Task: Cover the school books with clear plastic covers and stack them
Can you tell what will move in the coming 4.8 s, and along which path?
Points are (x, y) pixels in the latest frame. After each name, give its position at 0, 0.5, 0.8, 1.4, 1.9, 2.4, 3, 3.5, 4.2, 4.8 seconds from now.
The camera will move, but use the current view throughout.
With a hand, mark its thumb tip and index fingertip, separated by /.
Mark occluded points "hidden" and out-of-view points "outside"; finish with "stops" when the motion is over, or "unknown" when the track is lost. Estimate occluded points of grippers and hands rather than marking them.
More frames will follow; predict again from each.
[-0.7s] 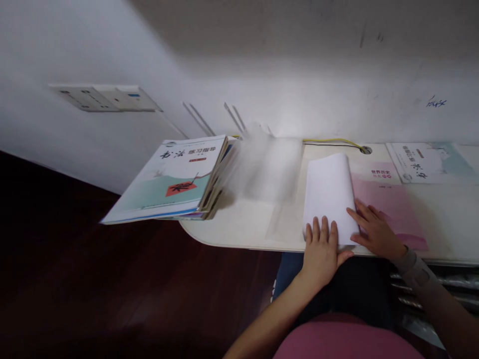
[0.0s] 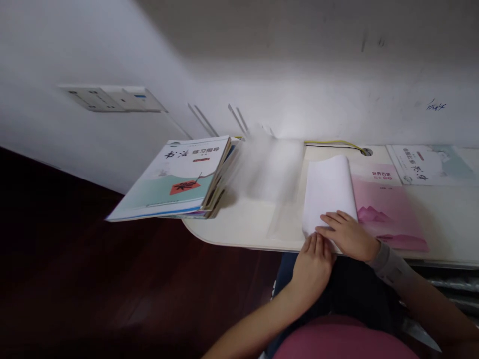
pink history workbook: (354, 204) (353, 206) (353, 206) (354, 203) (349, 203) (350, 202) (347, 205) stops
left hand: (329, 251)/(328, 238) (297, 245)/(300, 230) (297, 247)/(298, 231) (332, 249)/(324, 224) (341, 248)/(323, 224) (336, 256)/(321, 231) (355, 270)/(338, 231) (349, 232)/(330, 208) (341, 231)/(322, 211) (332, 227)/(314, 210)
right hand: (330, 237)/(317, 231) (319, 236)/(302, 234) (317, 238)/(302, 231) (352, 205)/(348, 187) (344, 219)/(341, 197) (344, 217)/(343, 195) (343, 222)/(338, 199) (343, 218)/(342, 195) (342, 222)/(339, 198) (339, 223)/(336, 200)

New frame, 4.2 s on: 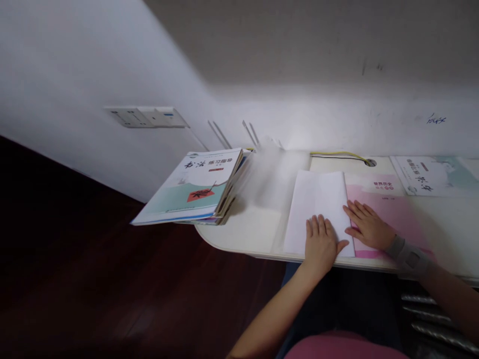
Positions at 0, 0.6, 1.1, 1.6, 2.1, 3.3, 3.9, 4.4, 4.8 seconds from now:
pink history workbook: (349, 214) (348, 214) (347, 214) (344, 213) (381, 219) (359, 217) (355, 213) (355, 218) (351, 212)
clear plastic book cover: (344, 216) (345, 216) (346, 215) (343, 214) (381, 219) (359, 217) (355, 213) (355, 218) (351, 212)
left hand: (346, 241)/(327, 220) (336, 236)/(319, 219) (286, 223)/(277, 212) (280, 225)/(272, 213) (372, 211)/(373, 192) (341, 208)/(334, 200) (326, 172)/(324, 174) (321, 180)/(319, 180) (320, 178)/(320, 172)
right hand: (347, 231)/(344, 207) (344, 232)/(341, 209) (329, 189)/(335, 175) (325, 188)/(334, 178) unknown

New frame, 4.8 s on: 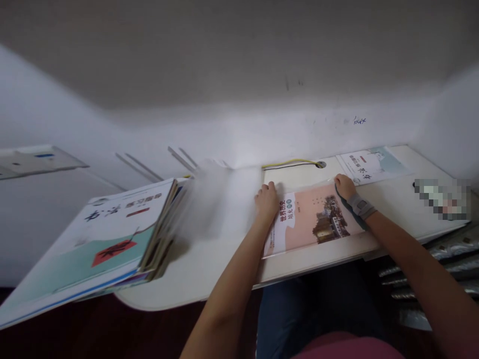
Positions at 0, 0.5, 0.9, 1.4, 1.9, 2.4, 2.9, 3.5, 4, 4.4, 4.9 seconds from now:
pink history workbook: (313, 216) (316, 223) (315, 224) (317, 223) (312, 223) (312, 220) (312, 224) (314, 223) (313, 224) (320, 199) (372, 159)
clear plastic book cover: (313, 216) (316, 223) (315, 224) (317, 223) (312, 223) (312, 220) (312, 224) (314, 223) (313, 224) (320, 199) (372, 159)
left hand: (274, 192)/(274, 186) (313, 210)/(303, 199) (299, 206)/(291, 197) (274, 203)/(269, 193) (276, 198)/(275, 196) (274, 197)/(273, 201) (288, 198)/(285, 198) (290, 192)/(282, 200) (275, 230)/(276, 233) (283, 216)/(280, 210) (353, 164)/(351, 164)
right hand: (337, 179)/(335, 182) (326, 187)/(324, 175) (320, 202)/(320, 190) (327, 195)/(326, 187) (328, 192)/(324, 186) (342, 178)/(344, 189) (321, 204)/(317, 193) (331, 198)/(330, 188) (331, 197)/(329, 187) (371, 200)/(372, 185) (353, 227)/(351, 215)

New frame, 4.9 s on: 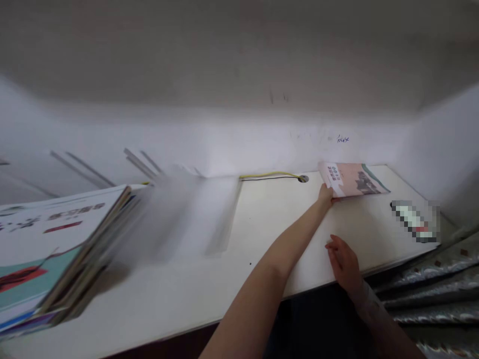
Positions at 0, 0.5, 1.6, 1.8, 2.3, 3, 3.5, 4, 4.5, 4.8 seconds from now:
pink history workbook: (353, 179) (354, 182) (349, 189) stops
clear plastic book cover: (353, 179) (354, 182) (349, 189) stops
clear plastic book cover: hidden hidden (169, 228) (179, 230) (203, 227) (265, 255) (252, 256) stops
white and green calligraphy book: (41, 247) (41, 247) (41, 247) (41, 247) (41, 247) (41, 247) outside outside outside (239, 187)
left hand: (336, 181)/(334, 181) (337, 183)/(333, 182) (199, 234)/(204, 238) (224, 227)/(231, 225) (136, 286)/(136, 262) (183, 284)/(185, 268) (77, 271)/(56, 268) (12, 296)/(17, 294) outside (151, 246)/(160, 233)
right hand: (332, 251)/(330, 238) (331, 252)/(329, 240) (313, 260)/(309, 255) (268, 268)/(279, 238) (329, 226)/(324, 219) (318, 280)/(314, 258) (276, 288)/(272, 265) (272, 295)/(269, 275) (280, 285)/(279, 260) (301, 267)/(301, 246)

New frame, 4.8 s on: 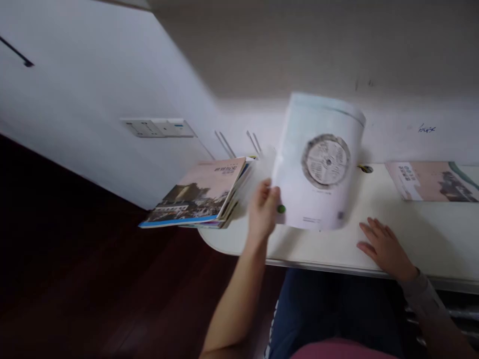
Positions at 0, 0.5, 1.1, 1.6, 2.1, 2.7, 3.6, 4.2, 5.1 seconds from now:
white and green calligraphy book: (320, 163) (326, 215) (309, 213) (305, 213) (306, 213) (323, 208) (324, 212) (329, 214) (333, 218)
left hand: (276, 190)/(276, 184) (293, 218)/(295, 214) (284, 224)/(278, 213) (288, 239)/(272, 230) (286, 241)/(279, 232) (344, 234)/(345, 210) (357, 243)/(363, 236) (365, 249)/(371, 243) (375, 261)/(380, 257)
right hand: (360, 244)/(360, 227) (372, 243)/(370, 227) (363, 246)/(358, 230) (334, 270)/(327, 247) (333, 270)/(326, 247) (363, 249)/(364, 233) (374, 254)/(373, 234) (376, 250)/(376, 229) (378, 251)/(376, 232)

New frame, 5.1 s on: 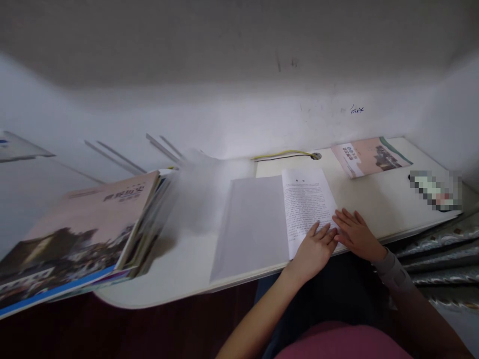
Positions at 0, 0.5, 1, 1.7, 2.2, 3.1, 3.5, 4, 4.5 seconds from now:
white and green calligraphy book: (285, 218) (287, 218) (288, 218) (288, 216) (288, 213) (287, 211) (287, 212) (293, 212) (295, 212)
left hand: (334, 247)/(338, 240) (243, 230)/(239, 217) (209, 241)/(206, 233) (258, 234)/(247, 220) (232, 237)/(224, 224) (231, 237)/(223, 225) (230, 238)/(223, 224) (227, 238)/(220, 226) (231, 238)/(224, 226)
right hand: (336, 236)/(332, 218) (316, 241)/(315, 221) (317, 240)/(319, 221) (294, 250)/(299, 220) (297, 245)/(305, 215) (304, 254)/(316, 221) (307, 239)/(311, 214) (311, 235)/(320, 212) (310, 221)/(315, 204)

